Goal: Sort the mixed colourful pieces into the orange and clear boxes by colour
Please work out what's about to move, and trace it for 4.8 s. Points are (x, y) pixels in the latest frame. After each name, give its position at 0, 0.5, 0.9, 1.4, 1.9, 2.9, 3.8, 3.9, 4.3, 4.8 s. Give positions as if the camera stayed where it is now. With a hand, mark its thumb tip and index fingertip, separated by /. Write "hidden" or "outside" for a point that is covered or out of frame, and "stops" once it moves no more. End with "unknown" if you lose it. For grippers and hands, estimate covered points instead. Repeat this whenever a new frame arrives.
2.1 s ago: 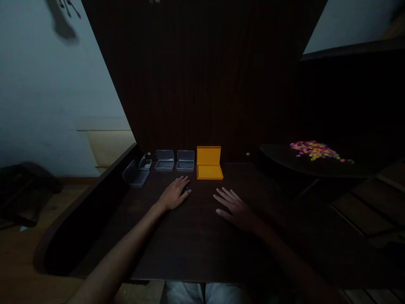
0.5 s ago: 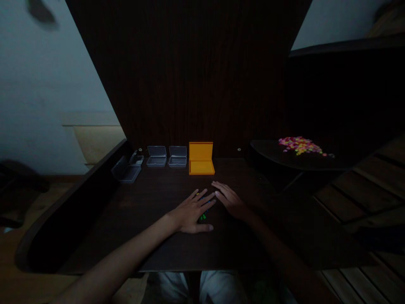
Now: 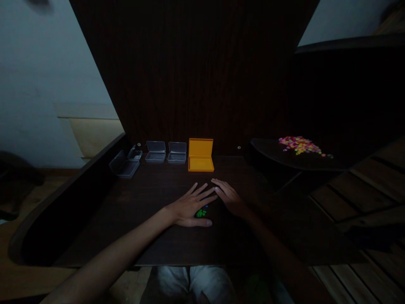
orange hinged box: (201, 157) (201, 157) (201, 157) (201, 167) stops
left hand: (211, 226)/(219, 197) (188, 177)/(191, 168) (190, 178)/(192, 171) (189, 183)/(190, 183) (188, 184)/(189, 184) (186, 185)/(189, 175) (190, 211)/(194, 203) (189, 215)/(194, 204) (188, 209)/(188, 204) (187, 210)/(187, 206)
right hand: (216, 188)/(209, 181) (221, 172)/(215, 171) (221, 159)/(218, 161) (211, 161)/(211, 157) (211, 163)/(209, 164) (215, 162)/(213, 159) (197, 208)/(196, 204) (198, 209)/(196, 204) (197, 209)/(196, 203) (201, 199)/(199, 198)

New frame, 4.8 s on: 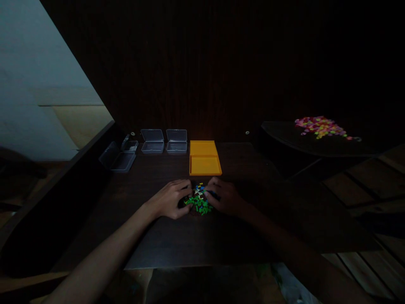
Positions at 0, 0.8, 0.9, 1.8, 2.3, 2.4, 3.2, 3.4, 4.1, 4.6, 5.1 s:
small green piece: hidden (221, 165) (220, 165) (217, 171) (215, 171) (214, 171) (212, 168) hidden hidden hidden hidden
left hand: (191, 205)/(190, 201) (192, 205)/(191, 203) (192, 205)/(191, 205) (193, 205)/(192, 207) (194, 205)/(193, 207) (194, 206)/(193, 208) (194, 206)/(193, 208) (194, 206)/(194, 208) (194, 206)/(194, 207) (195, 194)/(196, 195) (193, 188)/(193, 189)
right hand: (206, 194)/(203, 192) (223, 164)/(221, 164) (222, 165)/(220, 164) (220, 167)/(216, 166) (219, 170)/(214, 172) (219, 170)/(213, 171) (212, 172)/(209, 171) (211, 173)/(208, 168) (210, 174)/(209, 163) stops

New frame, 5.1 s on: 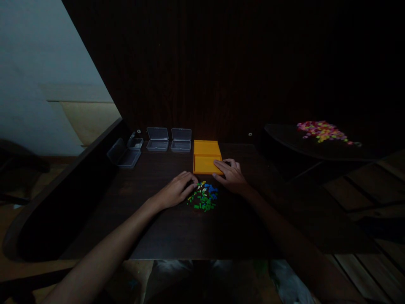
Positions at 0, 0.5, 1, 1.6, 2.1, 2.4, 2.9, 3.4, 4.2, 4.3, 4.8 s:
small green piece: hidden hidden hidden hidden hidden hidden (209, 179) (216, 170) stops
left hand: (197, 185)/(197, 187) (196, 182)/(198, 179) (197, 182)/(191, 181) (200, 195)/(194, 193) (197, 208)/(200, 211) (197, 207)/(200, 208) (201, 197)/(200, 200) (201, 194)/(205, 198) (201, 208)/(207, 205) (200, 208)/(207, 205) (198, 207)/(206, 204)
right hand: (213, 174)/(212, 163) (213, 175)/(211, 162) (204, 189)/(198, 181) (209, 187)/(209, 186) (208, 188)/(207, 187) (210, 187)/(208, 186) (213, 180)/(212, 181) (219, 169)/(217, 171) (217, 168)/(215, 168) (217, 168)/(215, 167) (216, 188)/(213, 190)

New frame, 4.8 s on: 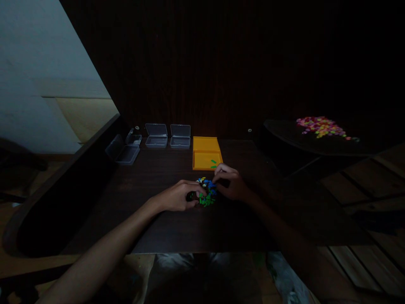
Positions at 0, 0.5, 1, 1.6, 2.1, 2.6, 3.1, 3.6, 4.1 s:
left hand: (197, 202)/(206, 199) (201, 205)/(206, 202) (200, 205)/(205, 202) (198, 203)/(205, 204) (199, 202)/(205, 204) (200, 195)/(205, 193) (197, 185)/(201, 182) (195, 178)/(196, 173) (196, 178)/(198, 175)
right hand: (215, 184)/(213, 185) (213, 199)/(208, 199) (212, 195)/(209, 194) (214, 162)/(213, 164) (213, 162)/(211, 162) (217, 161)/(212, 164) (218, 166)/(214, 167) (212, 165)/(207, 166) (195, 178)/(197, 177)

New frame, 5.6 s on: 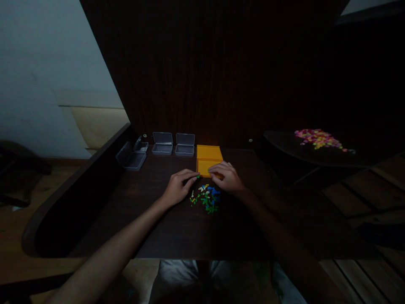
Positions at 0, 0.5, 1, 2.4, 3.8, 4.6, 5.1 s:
small green piece: (199, 176) (198, 177) (209, 168) (205, 166) stops
left hand: (197, 178)/(202, 175) (200, 180)/(200, 176) (198, 191)/(203, 193) (200, 200)/(204, 201) (201, 201)/(203, 202) (200, 200)/(203, 200) (198, 172)/(200, 172)
right hand: (212, 174)/(208, 175) (201, 180)/(198, 182) (212, 169)/(208, 170) (213, 204)/(208, 200) (213, 205)/(211, 202) (214, 204)/(212, 204) (217, 193)/(215, 193)

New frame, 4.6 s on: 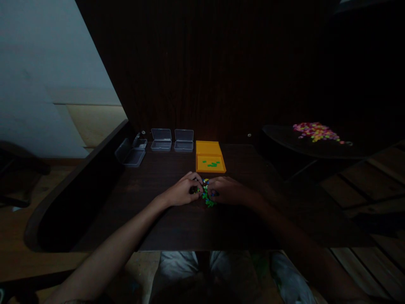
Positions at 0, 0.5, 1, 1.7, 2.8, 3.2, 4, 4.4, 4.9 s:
left hand: (200, 195)/(203, 194) (198, 167)/(199, 167) (200, 163)/(202, 160) (195, 160)/(199, 160) (196, 161)/(200, 161) (196, 161)/(200, 161) (196, 161)/(200, 162) (196, 161)/(200, 162) (197, 164)/(201, 163)
right hand: (214, 198)/(212, 198) (216, 187)/(214, 187) (212, 159)/(210, 160) (212, 159)/(209, 162) (211, 160)/(208, 161) (210, 159)/(206, 160) (212, 159)/(209, 161) (209, 159)/(206, 160) (217, 165)/(214, 154)

